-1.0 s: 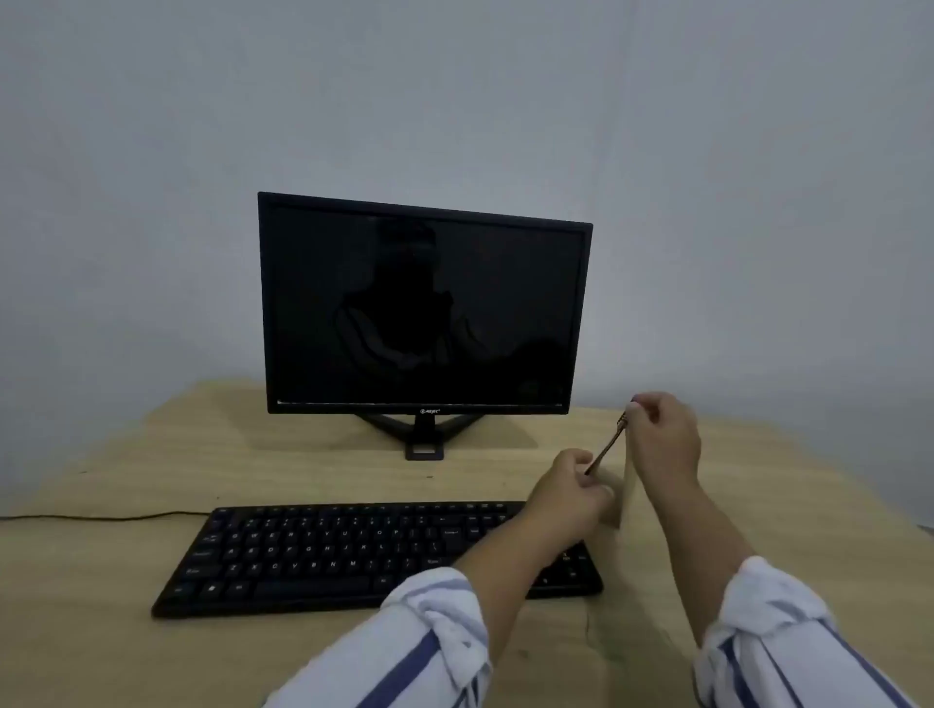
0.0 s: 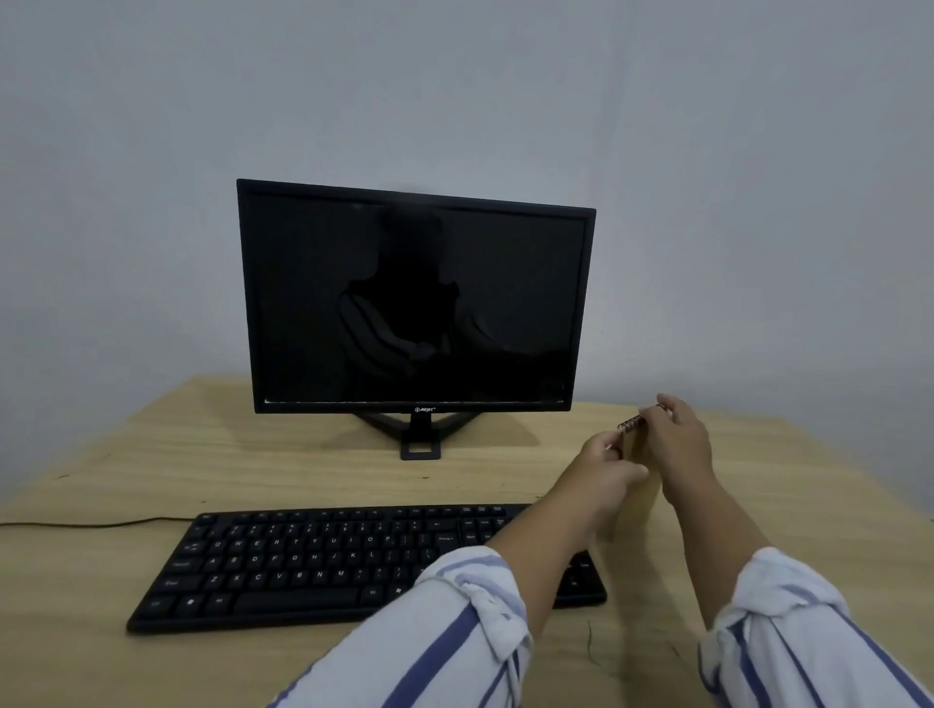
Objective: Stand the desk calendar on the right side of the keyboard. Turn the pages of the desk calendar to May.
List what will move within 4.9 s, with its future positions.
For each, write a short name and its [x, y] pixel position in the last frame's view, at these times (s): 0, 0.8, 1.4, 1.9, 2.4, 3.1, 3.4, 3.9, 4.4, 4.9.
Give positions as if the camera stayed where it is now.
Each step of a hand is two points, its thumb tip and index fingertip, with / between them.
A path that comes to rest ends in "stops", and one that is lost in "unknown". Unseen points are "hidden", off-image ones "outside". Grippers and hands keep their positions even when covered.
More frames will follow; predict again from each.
small spiral-bound desk calendar: [636, 473] [653, 518] [653, 519] [655, 520] [655, 520] [665, 522] [662, 522] [660, 516] stops
left hand: [640, 468]/[623, 436] [625, 489]/[610, 444] [614, 497]/[609, 472] [608, 499]/[616, 469] [633, 446]/[637, 426] [629, 451]/[637, 440] [615, 451]/[635, 441] [612, 462]/[632, 445] [583, 482]/[596, 464] [591, 493]/[613, 482]
right hand: [646, 409]/[651, 394] [688, 458]/[693, 441] [675, 444]/[663, 437] [676, 444]/[662, 439] [674, 446]/[665, 438] [702, 349]/[683, 309] [686, 436]/[661, 449] [619, 546]/[619, 560] [658, 455]/[660, 426] [655, 455]/[653, 436]

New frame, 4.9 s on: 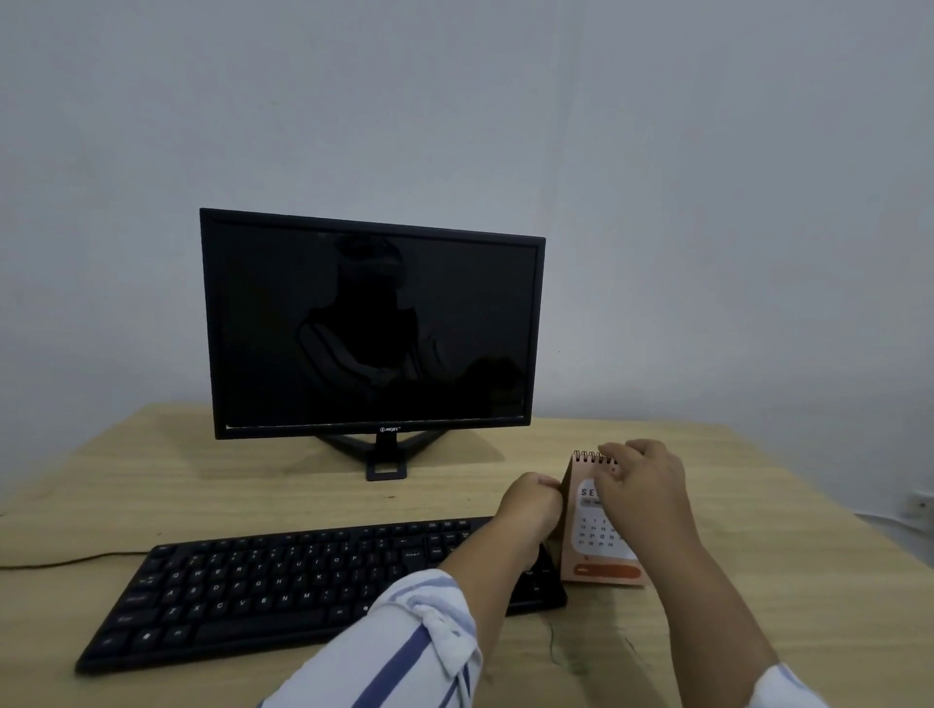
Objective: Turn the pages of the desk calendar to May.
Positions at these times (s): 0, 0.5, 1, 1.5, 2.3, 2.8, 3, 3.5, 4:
left hand: [549, 501]/[569, 490] [552, 500]/[568, 473] [586, 459]/[594, 448] [587, 456]/[591, 448] [566, 475]/[583, 444] [558, 469]/[566, 435] [554, 496]/[561, 479] [561, 532]/[565, 507] [562, 533]/[560, 500]
right hand: [605, 462]/[604, 444] [606, 463]/[604, 446] [604, 467]/[600, 448] [644, 394]/[621, 355] [586, 550]/[578, 546] [607, 513]/[596, 512] [635, 531]/[635, 516] [614, 549]/[611, 532] [607, 555]/[607, 536]

